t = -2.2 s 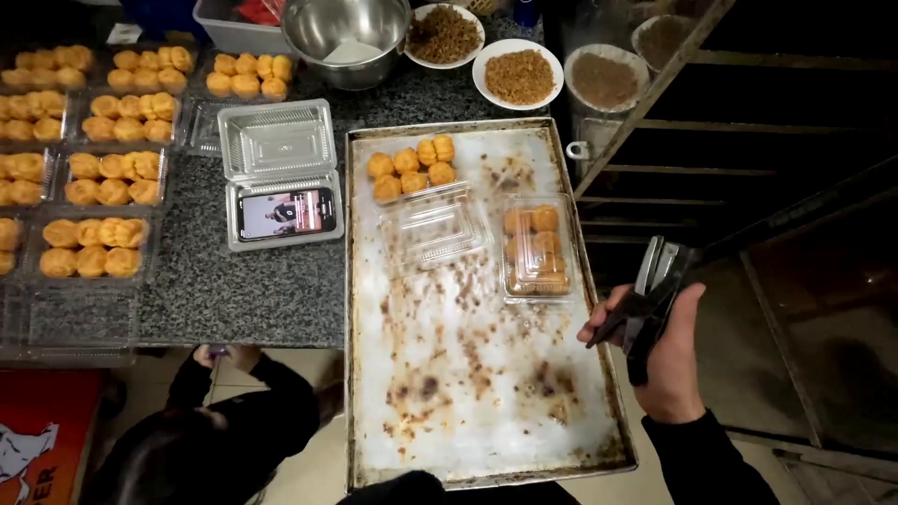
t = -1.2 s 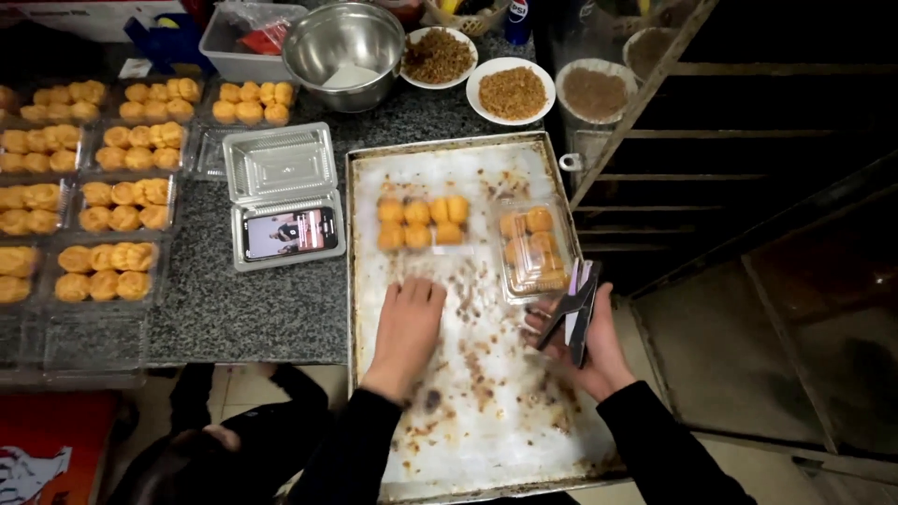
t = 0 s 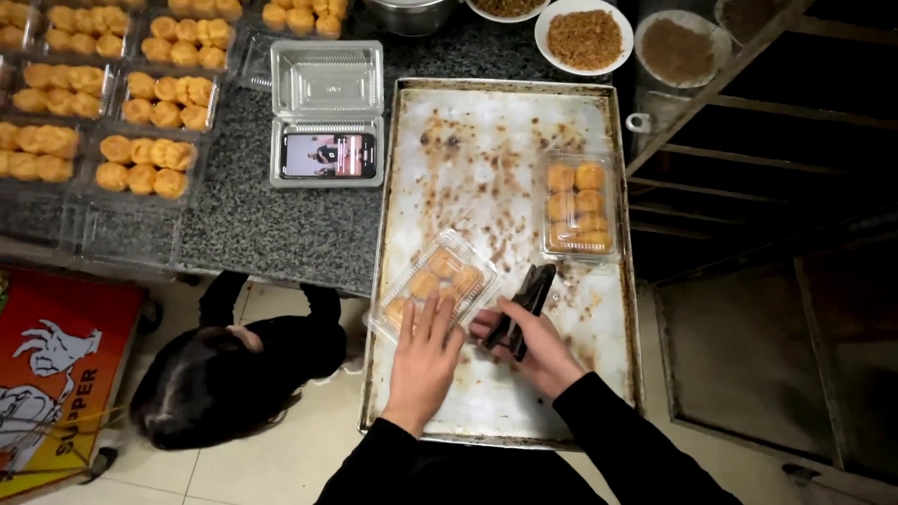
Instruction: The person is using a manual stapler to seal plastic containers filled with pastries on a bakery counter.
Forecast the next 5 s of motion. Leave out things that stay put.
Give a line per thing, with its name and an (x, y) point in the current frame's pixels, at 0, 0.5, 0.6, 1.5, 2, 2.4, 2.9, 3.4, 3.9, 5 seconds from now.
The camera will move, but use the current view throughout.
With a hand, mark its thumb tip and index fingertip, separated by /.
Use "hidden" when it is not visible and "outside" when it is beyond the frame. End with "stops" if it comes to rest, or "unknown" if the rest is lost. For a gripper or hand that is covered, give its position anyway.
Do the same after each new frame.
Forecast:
black plier stapler: (523, 309) (518, 349) (514, 351) (506, 351) (496, 344) (489, 330) (566, 320) (544, 283) (542, 330) (513, 332)
clear plastic pastry box: (436, 288) (432, 284) (430, 282) (427, 276) (431, 276) (433, 273) (465, 238) (468, 255) (462, 249) (471, 250)
left hand: (443, 341)/(455, 337) (452, 326)/(455, 326) (452, 326)/(455, 326) (444, 322)/(457, 325) (462, 320)/(461, 323) (459, 319)/(461, 321) (481, 303)/(481, 284) (446, 310)/(447, 309) (473, 311)/(470, 316) (485, 311)/(489, 318)
right hand: (496, 300)/(478, 313) (516, 323)/(511, 378) (508, 326)/(507, 381) (508, 333)/(506, 384) (491, 328)/(505, 379) (491, 330)/(505, 373) (574, 292)/(548, 333) (558, 238)/(538, 267) (543, 312)/(534, 355) (518, 325)/(527, 370)

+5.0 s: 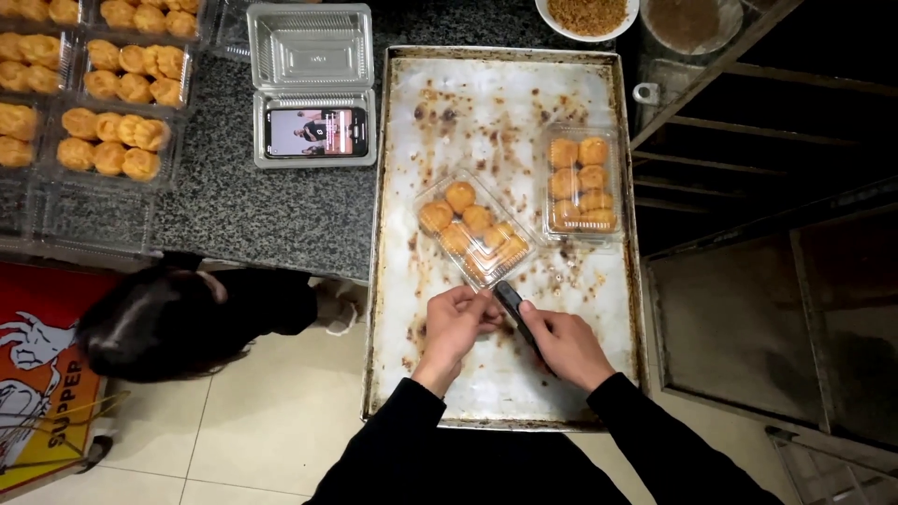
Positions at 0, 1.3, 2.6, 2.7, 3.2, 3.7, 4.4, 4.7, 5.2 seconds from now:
black plier stapler: (516, 313) (600, 307) (546, 324) (544, 325) (541, 323) (559, 296) (552, 313) stops
clear plastic pastry box: (474, 230) (462, 291) (463, 319) (461, 320) (459, 317) (458, 297) (454, 246) (578, 179) (581, 175)
clear plastic pastry box: (581, 182) (581, 182) (581, 182) (581, 182) (581, 182) (581, 182) (581, 182) (580, 195) (578, 216)
left hand: (487, 293)/(492, 299) (395, 285)/(388, 280) (519, 286)/(512, 296) (523, 289)/(516, 298) (523, 292)/(517, 299) (419, 277)/(410, 305) (441, 240)/(417, 241) (559, 163)/(536, 142) (578, 149)/(539, 173)
right hand: (522, 306)/(531, 351) (606, 281)/(576, 312) (560, 316)/(570, 349) (558, 316)/(576, 351) (553, 319)/(580, 353) (551, 309)/(574, 306) (620, 259)/(623, 274) (640, 188)/(644, 188) (616, 177)/(633, 184)

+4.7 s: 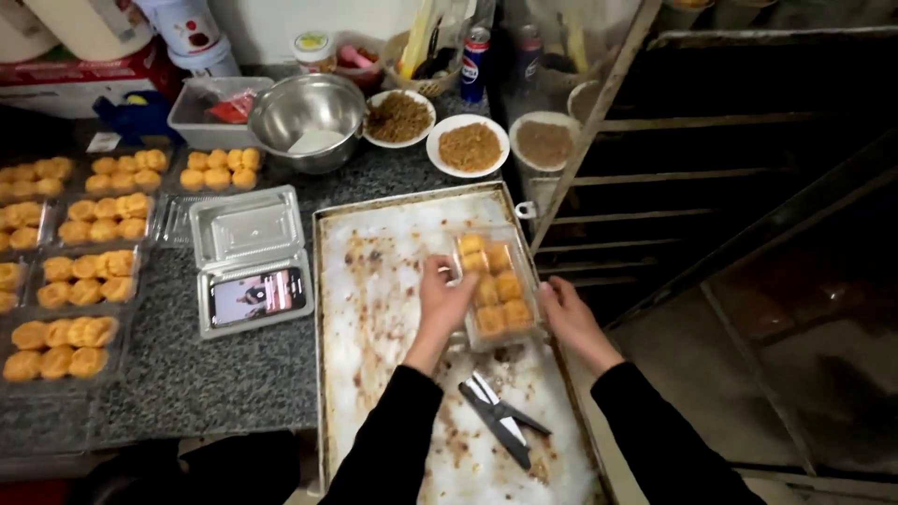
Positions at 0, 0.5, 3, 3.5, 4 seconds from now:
clear plastic pastry box: (492, 286) (492, 283) hidden outside outside
clear plastic pastry box: (495, 300) (499, 319) hidden hidden hidden
left hand: (472, 277)/(450, 262) (478, 265)/(460, 287) unknown
right hand: (543, 284)/(551, 281) (518, 281)/(542, 280) outside unknown

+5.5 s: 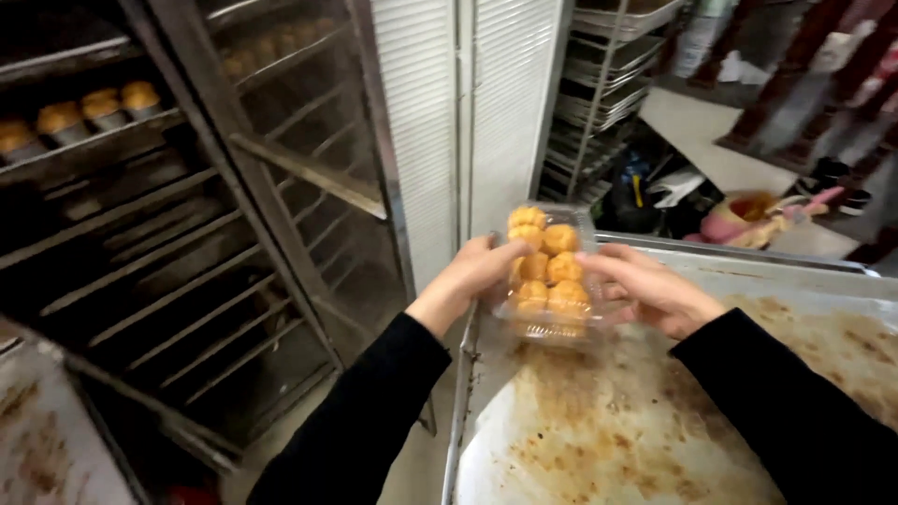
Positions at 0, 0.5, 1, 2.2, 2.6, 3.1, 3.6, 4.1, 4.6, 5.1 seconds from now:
black plier stapler: hidden outside outside (127, 495) outside outside outside outside outside outside
left hand: (534, 246)/(505, 248) (491, 279)/(505, 247) outside outside outside outside outside outside outside outside

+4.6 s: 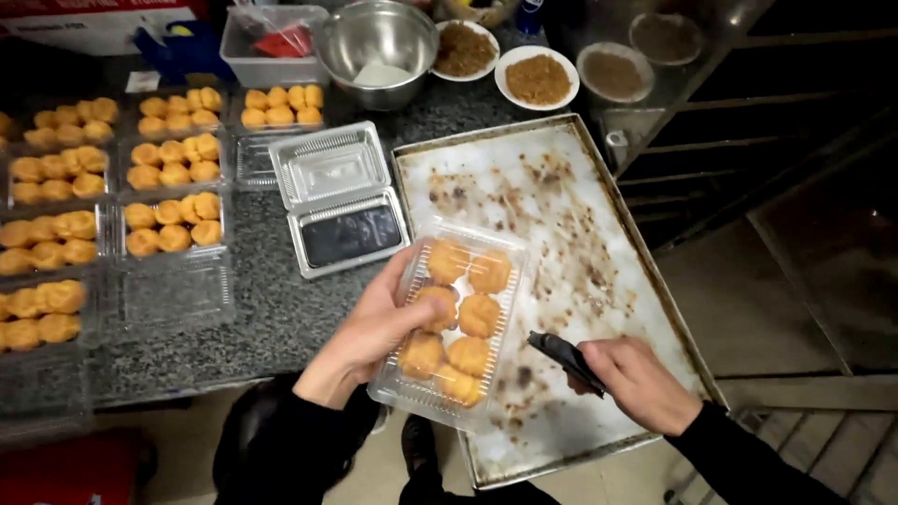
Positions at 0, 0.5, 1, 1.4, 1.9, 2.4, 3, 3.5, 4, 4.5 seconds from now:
black plier stapler: (567, 359) (556, 353) (543, 350) (586, 340) (581, 374) (576, 372) (559, 361) (643, 376) (595, 371) (581, 396)
clear plastic pastry box: (455, 323) (467, 319) (464, 318) (453, 279) (501, 263) (497, 252) (494, 251) (474, 315) (467, 413) (459, 434)
left hand: (443, 304)/(433, 239) (464, 312)/(447, 239) (462, 306)/(445, 242) (437, 268)/(438, 261) (508, 286)/(462, 246) (509, 285)/(456, 240) (508, 282)/(458, 241) (450, 308)/(460, 291) (478, 380)/(492, 350) (473, 401)/(492, 366)
right hand: (582, 343)/(578, 393) (568, 338)/(580, 387) (556, 342)/(583, 384) (599, 317)/(576, 378) (599, 348)/(576, 407) (590, 352)/(576, 409) (575, 352)/(571, 410) (659, 354)/(635, 413) (606, 354)/(620, 398) (588, 376)/(627, 406)

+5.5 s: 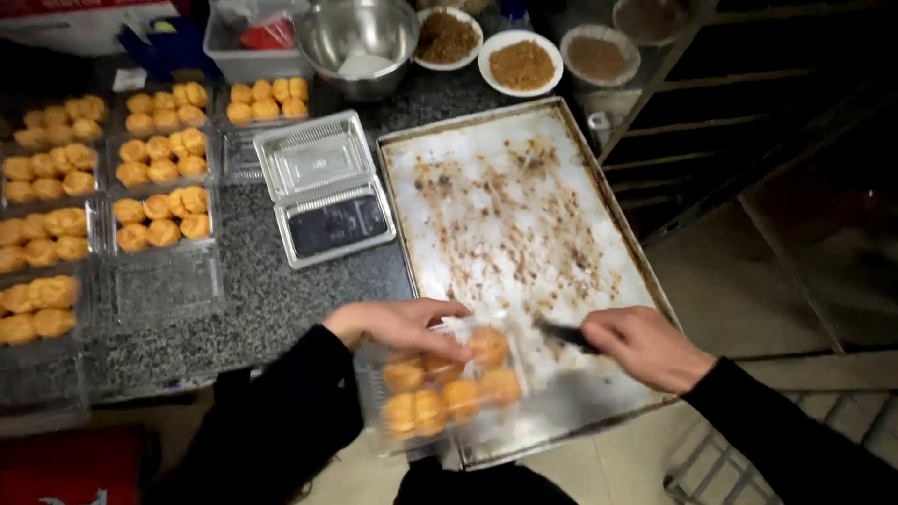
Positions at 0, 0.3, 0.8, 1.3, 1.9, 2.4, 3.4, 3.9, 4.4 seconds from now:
black plier stapler: (568, 335) (628, 314) (596, 318) (541, 297) (551, 301) (582, 321) (523, 339) (517, 346) (509, 351)
clear plastic pastry box: (445, 383) (481, 264) (486, 202) stops
clear plastic pastry box: (161, 226) (161, 226) (161, 226) (161, 226) (164, 239) (179, 253) (414, 320) (429, 326) (428, 327)
left hand: (465, 344)/(468, 320) (477, 242)/(459, 243) (431, 204)/(425, 189) (203, 321)/(210, 298) (128, 245)/(56, 296) (158, 256)/(149, 279) (393, 305)/(390, 237) (413, 313)/(406, 241) (417, 316)/(412, 242)
right hand: (581, 320)/(602, 354) (653, 289)/(603, 335) (626, 292)/(571, 328) (568, 267)/(519, 305) (578, 278)/(528, 313) (612, 302)/(562, 325) (535, 323)/(551, 364) (529, 333)/(552, 375) (519, 343)/(548, 380)

